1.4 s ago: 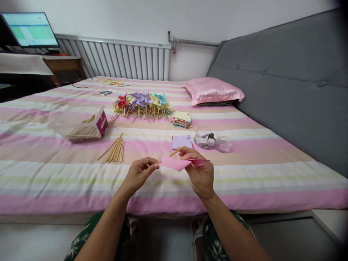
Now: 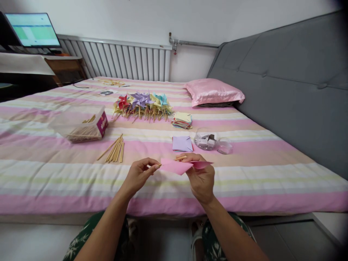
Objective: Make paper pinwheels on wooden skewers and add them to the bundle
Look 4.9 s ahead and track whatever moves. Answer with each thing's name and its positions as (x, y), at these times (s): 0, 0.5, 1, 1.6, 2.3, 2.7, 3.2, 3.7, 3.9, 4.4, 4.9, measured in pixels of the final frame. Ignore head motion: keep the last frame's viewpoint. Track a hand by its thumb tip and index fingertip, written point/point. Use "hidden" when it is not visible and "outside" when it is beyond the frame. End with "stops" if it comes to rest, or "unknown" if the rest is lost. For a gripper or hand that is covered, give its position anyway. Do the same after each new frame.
pink paper pinwheel on wooden skewer: (180, 165) (183, 163) (184, 161) (186, 156) (176, 145) (176, 145) (176, 148) (175, 146) (174, 146) (177, 148) (182, 153)
left hand: (159, 167)/(160, 168) (159, 167)/(159, 167) (160, 167)/(160, 169) (162, 170)/(161, 173) (161, 170)/(161, 171) (161, 170)/(161, 171) (162, 170)/(161, 173) (161, 170)/(161, 173) (161, 169)/(160, 172) (162, 171)/(162, 174) (165, 175)/(165, 178)
right hand: (185, 163)/(183, 162) (185, 163)/(187, 156) (187, 160)/(186, 155) (188, 153)/(188, 151) (187, 151)/(183, 154) (176, 156)/(174, 160) (195, 147)/(196, 141) (192, 149)/(190, 150) (188, 150)/(185, 153) (185, 152)/(183, 148) (184, 153)/(186, 154)

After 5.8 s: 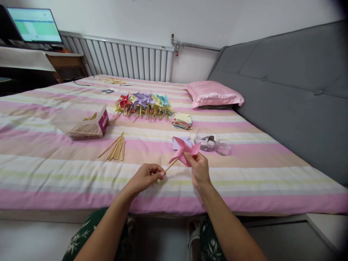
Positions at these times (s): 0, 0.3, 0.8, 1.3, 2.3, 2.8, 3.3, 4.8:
pink paper pinwheel on wooden skewer: (183, 153) (181, 152) (181, 154) (179, 149) (160, 134) (160, 140) (170, 146) (167, 148)
left hand: (166, 174)/(166, 177) (165, 173)/(164, 175) (165, 174)/(164, 176) (164, 171)/(163, 174) (157, 161)/(157, 161) (163, 165)/(164, 168) (171, 170)/(171, 174) (168, 177)/(168, 173)
right hand: (185, 152)/(186, 153) (195, 147)/(192, 152) (197, 149)/(197, 151) (190, 151)/(191, 155) (179, 156)/(177, 159) (169, 164)/(169, 165) (165, 165)/(165, 169) (167, 171)/(164, 170)

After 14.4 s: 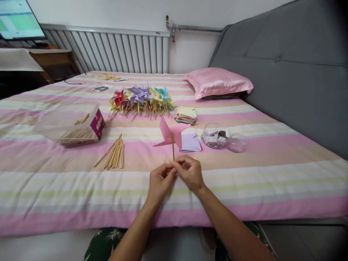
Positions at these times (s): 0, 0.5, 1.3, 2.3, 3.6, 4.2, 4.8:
pink paper pinwheel on wooden skewer: (171, 138) (172, 136) (177, 138) (175, 138) (178, 138) (173, 138) (121, 109)
left hand: (178, 169)/(178, 167) (178, 170)/(178, 169) (178, 170)/(178, 168) (177, 169)/(178, 168) (179, 170)/(178, 170) (177, 169)/(177, 168) (132, 140)/(130, 138)
right hand: (175, 163)/(174, 165) (175, 163)/(174, 165) (176, 162)/(174, 165) (176, 162)/(174, 165) (183, 157)/(196, 144) (174, 164)/(172, 163) (173, 164)/(170, 166)

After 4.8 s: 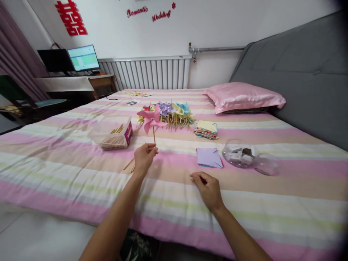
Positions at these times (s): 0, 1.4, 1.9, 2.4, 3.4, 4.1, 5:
pink paper pinwheel on wooden skewer: (152, 121) hidden hidden (154, 111) stops
right hand: (194, 175)/(191, 177) (190, 174)/(190, 182) (191, 173)/(189, 180) (194, 171)/(192, 178) (214, 163)/(213, 156) (216, 161)/(212, 159) (230, 157)/(227, 156)

